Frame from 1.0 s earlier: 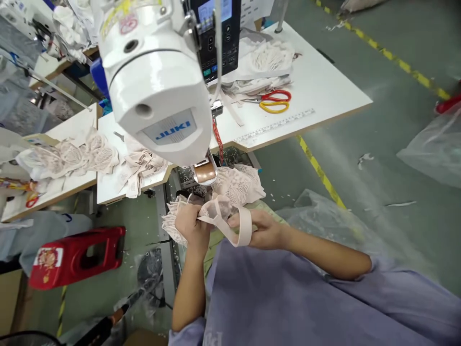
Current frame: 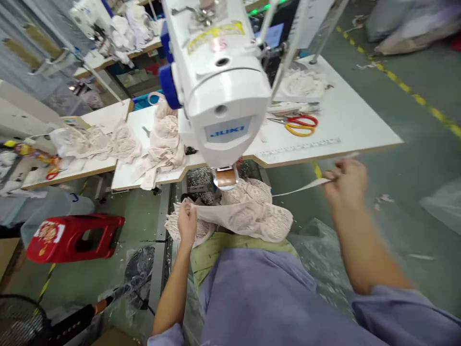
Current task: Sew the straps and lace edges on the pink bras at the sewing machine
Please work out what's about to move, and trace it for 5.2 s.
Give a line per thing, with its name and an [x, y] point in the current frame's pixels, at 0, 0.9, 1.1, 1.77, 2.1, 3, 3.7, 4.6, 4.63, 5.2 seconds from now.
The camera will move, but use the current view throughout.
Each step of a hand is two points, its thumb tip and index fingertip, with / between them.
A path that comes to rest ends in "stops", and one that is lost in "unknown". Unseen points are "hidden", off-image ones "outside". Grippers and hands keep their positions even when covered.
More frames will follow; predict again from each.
pink lace bra: [249, 219] [252, 225] [253, 226] [251, 226] [245, 229] [242, 231] [240, 225] [240, 221] [240, 221] [247, 212]
left hand: [194, 209]/[190, 203] [239, 209]/[237, 216] [241, 209]/[231, 219] [227, 207]/[230, 205] [230, 210]/[236, 210] [223, 209]/[223, 215] [228, 207]/[230, 205] [228, 200]/[228, 203] [229, 200]/[229, 203] [233, 204]/[238, 201]
right hand: [334, 160]/[344, 165] [240, 217]/[238, 205] [241, 217]/[235, 211] [247, 213]/[243, 212] [241, 224]/[238, 227] [231, 220]/[231, 223] [236, 211]/[234, 217] [238, 208]/[235, 214] [238, 207]/[235, 213] [245, 195]/[247, 203]

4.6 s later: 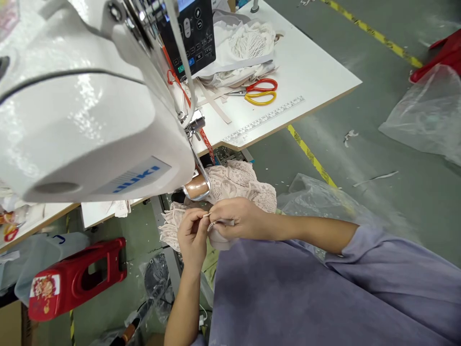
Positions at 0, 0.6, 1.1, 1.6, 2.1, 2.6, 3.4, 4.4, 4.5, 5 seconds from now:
pink lace bra: [223, 237] [227, 226] [228, 228] [226, 228] [227, 209] [225, 207] [212, 208] [223, 196] stops
left hand: [206, 216]/[208, 218] [211, 221]/[215, 216] [212, 219]/[216, 220] [212, 215]/[213, 221] [192, 199]/[191, 193] [185, 203]/[194, 191] [180, 198]/[195, 190] [191, 199]/[195, 185] stops
right hand: [217, 223]/[216, 230] [220, 206]/[225, 214] [222, 214]/[216, 220] [218, 216]/[215, 217] [203, 187]/[210, 192] [204, 186]/[214, 186] [205, 188]/[198, 186] [203, 172]/[190, 169] stops

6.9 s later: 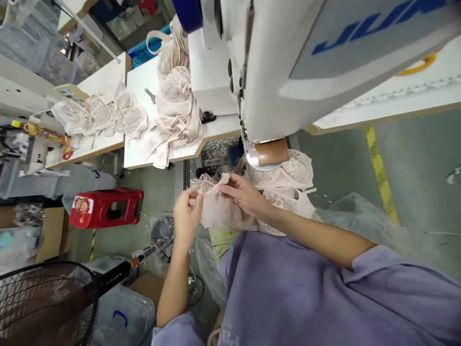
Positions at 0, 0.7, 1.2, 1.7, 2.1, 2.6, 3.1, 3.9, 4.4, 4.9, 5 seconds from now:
pink lace bra: [245, 210] [266, 212] [286, 196] [285, 204] [280, 205] [271, 205] [265, 203] [282, 207] [299, 210] [310, 177] [306, 173]
red and yellow scissors: [418, 65] [418, 65] [418, 65] [403, 133] [293, 198] [298, 205] [278, 201] [379, 95] [424, 47] stops
left hand: [200, 196]/[200, 193] [232, 192]/[235, 190] [250, 185]/[246, 197] [245, 180]/[248, 185] [252, 185]/[257, 189] [243, 181]/[245, 192] [244, 182]/[246, 189] [233, 180]/[239, 176] [296, 188]/[282, 201] [269, 167]/[270, 157] [265, 164]/[266, 153]
right hand: [218, 186]/[219, 185] [239, 191]/[234, 184] [392, 61]/[371, 58] [387, 138]/[392, 130] [286, 208]/[280, 192] [294, 217]/[287, 195] [271, 211]/[266, 192] [362, 107]/[371, 97] [309, 187]/[275, 184] [292, 125]/[295, 126] [288, 121]/[288, 122]

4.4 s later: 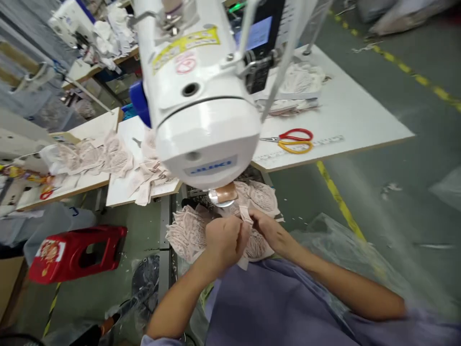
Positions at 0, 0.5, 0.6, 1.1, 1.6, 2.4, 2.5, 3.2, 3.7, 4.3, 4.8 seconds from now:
pink lace bra: [252, 242] [256, 214] [253, 211] [252, 207] [252, 207] [238, 213] [238, 215] [239, 215] [241, 219] [247, 227] [248, 223]
left hand: [246, 224]/[241, 235] [228, 207]/[230, 198] [226, 204]/[227, 195] [223, 199]/[223, 192] [224, 202]/[222, 192] [212, 200]/[216, 203] [212, 200]/[217, 202] [214, 198]/[220, 199] [216, 204]/[220, 201] [226, 230]/[231, 229] [229, 237]/[228, 253]
right hand: [254, 224]/[236, 220] [237, 178]/[240, 177] [235, 174]/[236, 174] [228, 168]/[227, 167] [228, 167]/[227, 167] [227, 180]/[226, 174] [231, 179]/[229, 175] [236, 175]/[230, 171] [243, 190]/[240, 193] [250, 253]/[246, 259] [256, 217]/[256, 204]

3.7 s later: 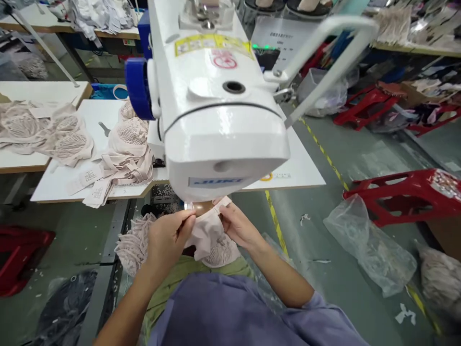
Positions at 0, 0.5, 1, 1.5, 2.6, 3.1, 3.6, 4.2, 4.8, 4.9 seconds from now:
pink lace bra: [212, 235] [217, 245] [214, 238] [208, 245] [213, 256] hidden hidden [216, 278] [221, 259] [223, 264]
pink bra strap: hidden hidden hidden hidden hidden [239, 131] [244, 211] [226, 234] [227, 225] [228, 225]
left hand: [191, 216]/[194, 213] [196, 246]/[200, 246] [197, 254]/[191, 272] [190, 258]/[186, 267] [240, 257]/[227, 266] unknown
right hand: [218, 205]/[214, 207] [218, 274]/[214, 281] [221, 233]/[222, 220] [230, 246]/[228, 244] [226, 149]/[229, 147] [237, 129]/[238, 138] [245, 203]/[231, 211] [214, 250]/[212, 245] [217, 233]/[219, 238] [217, 230]/[220, 238]

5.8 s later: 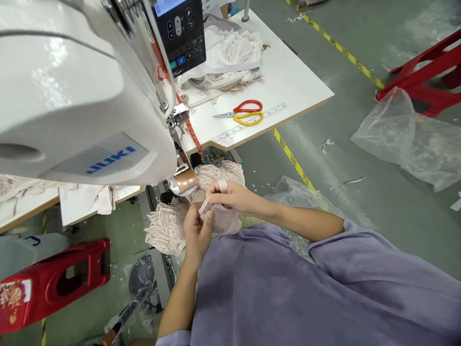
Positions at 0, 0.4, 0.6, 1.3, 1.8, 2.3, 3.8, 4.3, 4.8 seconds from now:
pink lace bra: [223, 219] [210, 214] [201, 213] [198, 212] [199, 214] [199, 214] [206, 212] [202, 207] [202, 205]
pink bra strap: [221, 186] [224, 178] [218, 173] [208, 150] [208, 162] hidden hidden hidden hidden
left hand: [211, 211]/[209, 213] [195, 204]/[200, 194] [186, 196]/[190, 186] [182, 193]/[188, 186] [183, 195]/[189, 187] [184, 195]/[190, 189] [188, 193]/[194, 186] [181, 185]/[186, 180] [180, 183]/[185, 180]
right hand: [207, 197]/[210, 202] [209, 154]/[208, 175] [208, 146]/[213, 171] [202, 159]/[202, 163] [197, 158]/[200, 162] [179, 157]/[183, 156] unknown

